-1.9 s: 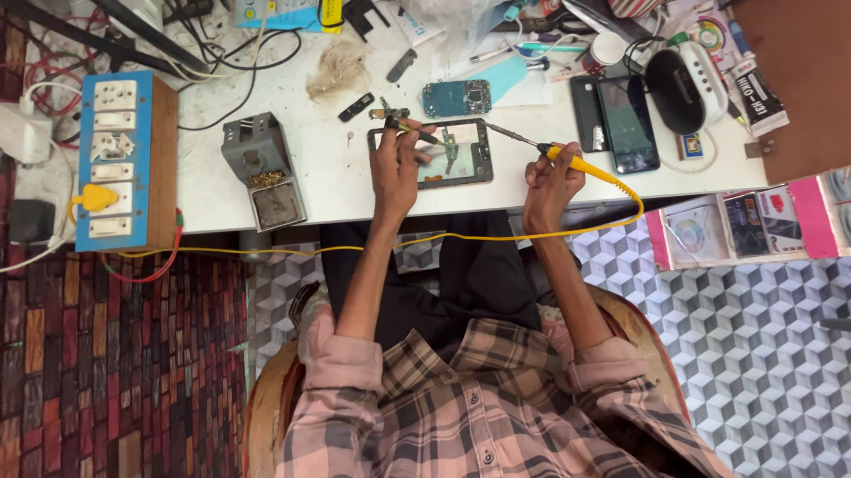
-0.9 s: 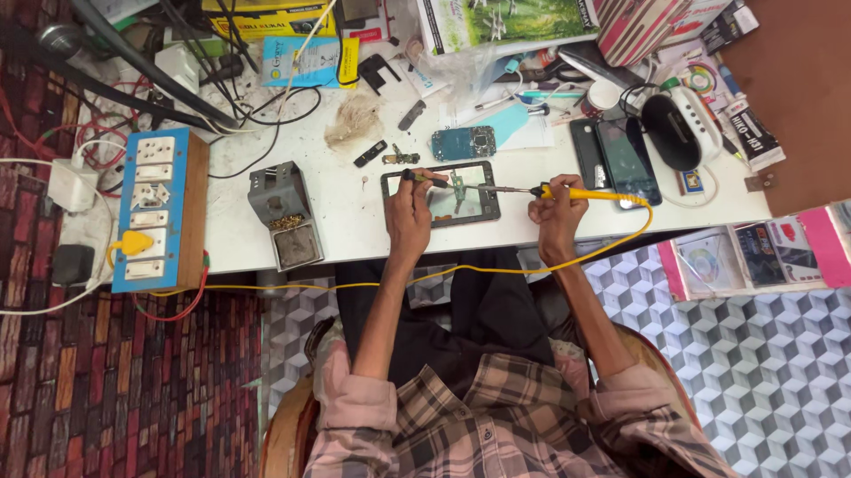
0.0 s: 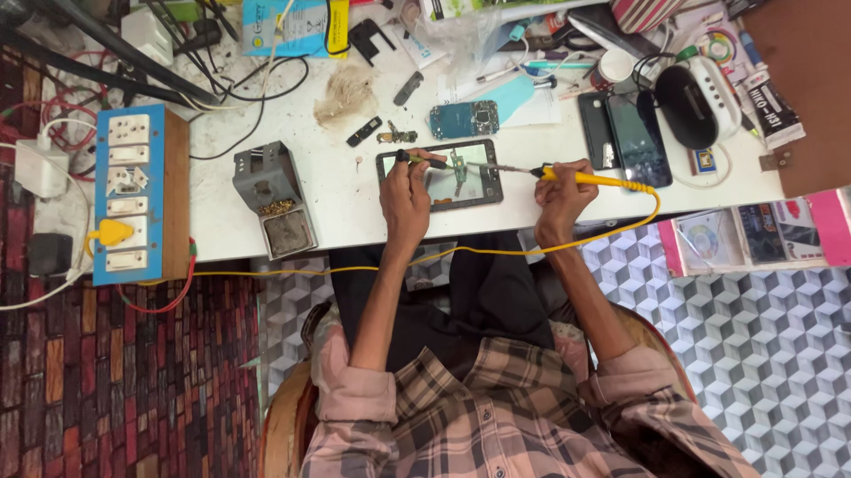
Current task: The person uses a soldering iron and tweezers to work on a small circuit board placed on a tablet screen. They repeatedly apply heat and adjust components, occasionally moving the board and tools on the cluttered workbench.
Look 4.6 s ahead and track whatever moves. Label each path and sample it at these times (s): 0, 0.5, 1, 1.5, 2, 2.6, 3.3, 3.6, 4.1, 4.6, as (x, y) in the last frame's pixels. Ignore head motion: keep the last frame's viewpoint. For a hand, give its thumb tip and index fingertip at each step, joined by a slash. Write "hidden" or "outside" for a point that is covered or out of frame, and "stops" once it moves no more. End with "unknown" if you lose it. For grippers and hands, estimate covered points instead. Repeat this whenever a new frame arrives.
yellow soldering iron: (561, 175) (559, 180) (560, 182) (559, 185) (558, 181) (562, 186) (556, 192) (540, 189) (523, 143) (536, 153)
right hand: (558, 163)/(562, 174) (554, 164)/(556, 180) (550, 167)/(554, 181) (549, 169)/(554, 183) (549, 167)/(555, 182) (558, 170)/(562, 189) (548, 178)/(555, 191) (523, 177)/(540, 193) (503, 134)/(529, 152) (507, 142)/(528, 162)

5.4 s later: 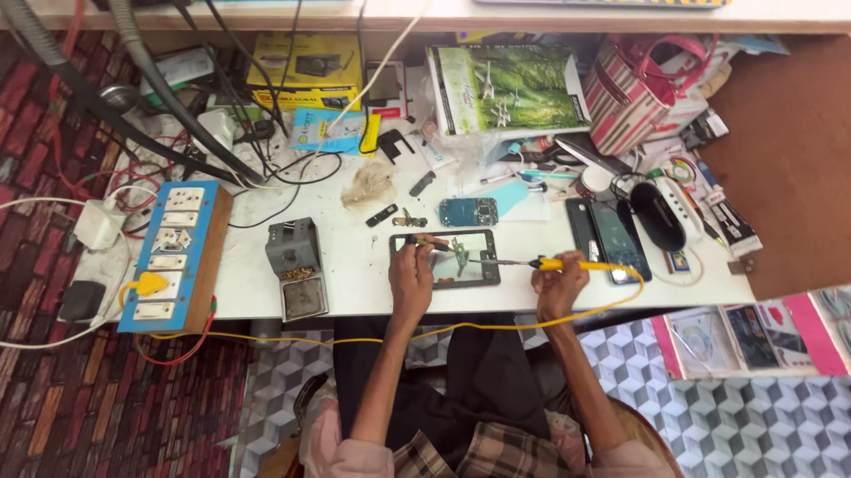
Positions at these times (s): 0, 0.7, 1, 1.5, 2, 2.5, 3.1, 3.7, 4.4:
yellow soldering iron: (558, 264) (553, 268) (555, 270) (551, 272) (529, 257) (501, 226) (518, 244) (553, 265) (552, 266)
right hand: (570, 255)/(562, 258) (560, 258)/(555, 267) (562, 259)/(555, 268) (557, 260)/(555, 272) (518, 244)/(530, 263) (487, 222)/(500, 238) (497, 230)/(514, 253) (562, 260)/(551, 266) (566, 252)/(557, 264)

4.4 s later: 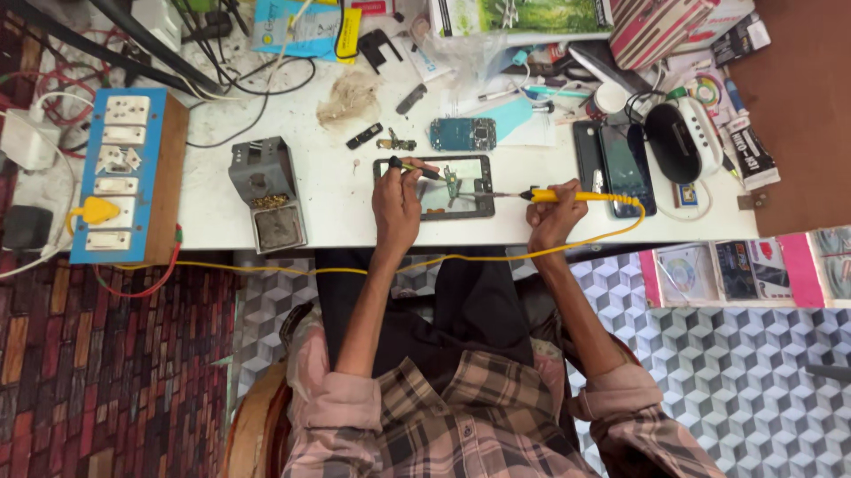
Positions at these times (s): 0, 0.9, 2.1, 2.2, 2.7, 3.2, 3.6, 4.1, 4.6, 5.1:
yellow soldering iron: (553, 197) (549, 196) (536, 192) (529, 185) (486, 174) (507, 169) (509, 171) (500, 111) (426, 85) (463, 90)
right hand: (569, 181)/(559, 194) (555, 184)/(554, 196) (535, 175)/(542, 191) (521, 173)/(533, 191) (469, 158)/(488, 177) (485, 151)/(498, 173) (493, 159)/(506, 178) (493, 104)/(498, 105) (410, 83)/(418, 85) (457, 82)/(459, 75)

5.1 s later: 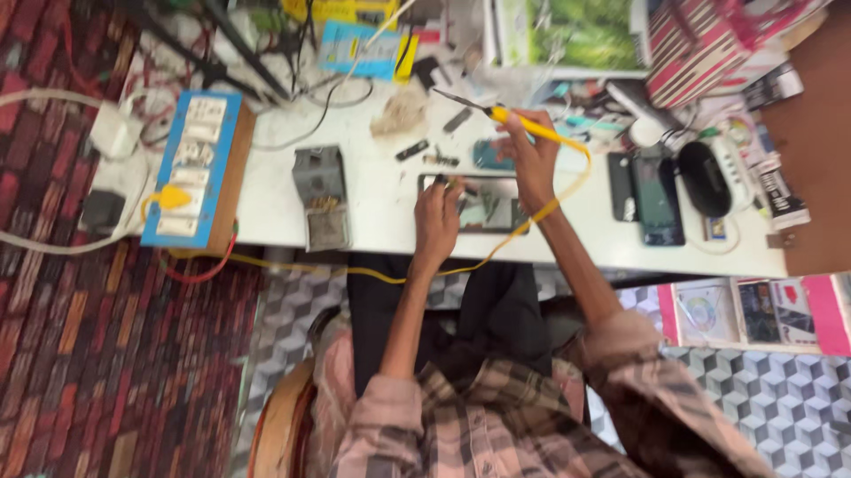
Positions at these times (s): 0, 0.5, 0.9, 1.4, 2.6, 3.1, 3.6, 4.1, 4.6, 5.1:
yellow soldering iron: (516, 121) (636, 205) (602, 242) (593, 221) (582, 220) (581, 219) (581, 220) (571, 220) (543, 204) (540, 193)
right hand: (512, 113)/(513, 107) (660, 208)/(633, 197) (623, 230)/(605, 234) (611, 205)/(596, 219) (599, 203)/(584, 217) (600, 205)/(585, 218) (597, 204)/(584, 218) (578, 201)/(576, 217) (535, 182)/(545, 203) (530, 174)/(541, 195)

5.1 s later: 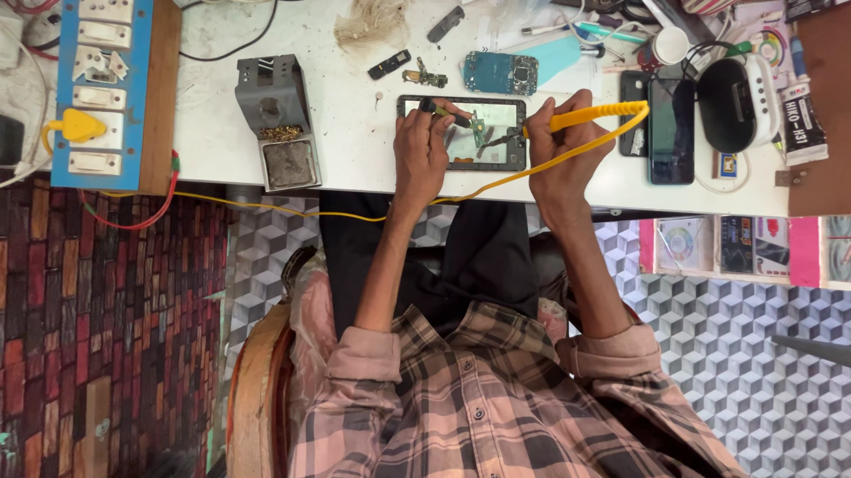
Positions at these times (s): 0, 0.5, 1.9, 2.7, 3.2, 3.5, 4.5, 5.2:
yellow soldering iron: (553, 123) (541, 129) (538, 137) (557, 135) (560, 138) (564, 142) (589, 163) (593, 159)
left hand: (447, 118)/(458, 118) (447, 117)/(454, 117) (444, 116)/(452, 118) (445, 117)/(455, 118) (446, 114)/(458, 117) (444, 116)/(456, 116) (442, 112)/(450, 111) (439, 107)/(445, 103)
right hand: (542, 98)/(554, 127) (527, 102)/(540, 127) (521, 127)/(531, 134) (536, 120)/(547, 132) (540, 123)/(551, 133) (543, 125)/(554, 147) (612, 151)/(589, 157) (614, 146)/(589, 152)

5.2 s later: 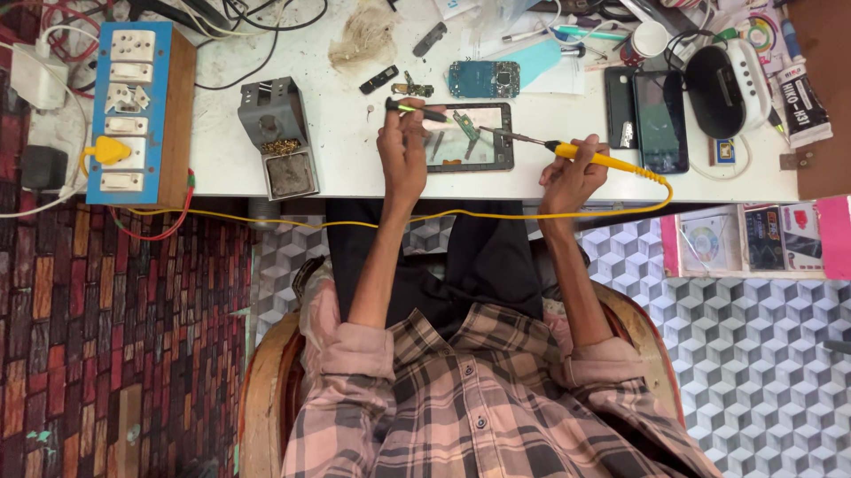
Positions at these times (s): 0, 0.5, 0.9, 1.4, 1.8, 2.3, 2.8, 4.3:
yellow soldering iron: (578, 153) (591, 146) (597, 147) (596, 149) (595, 147) (594, 152) (596, 151) (589, 149)
black and green screwdriver: (418, 110) (432, 142) (427, 144) stops
small green circuit board: (465, 125) (465, 125) (469, 129) (466, 123) (412, 124) (344, 126) stops
left hand: (419, 112)/(425, 108) (419, 167)/(440, 157) (434, 135)/(471, 121) (450, 133)/(459, 128) (353, 143)/(353, 130) (343, 152)/(340, 134) (346, 156)/(348, 141) (178, 182)/(115, 181)
right hand: (597, 138)/(575, 147) (608, 140)/(590, 135) (617, 144)/(594, 137) (619, 142)/(595, 138) (618, 142)/(592, 137) (619, 142)/(587, 142) stops

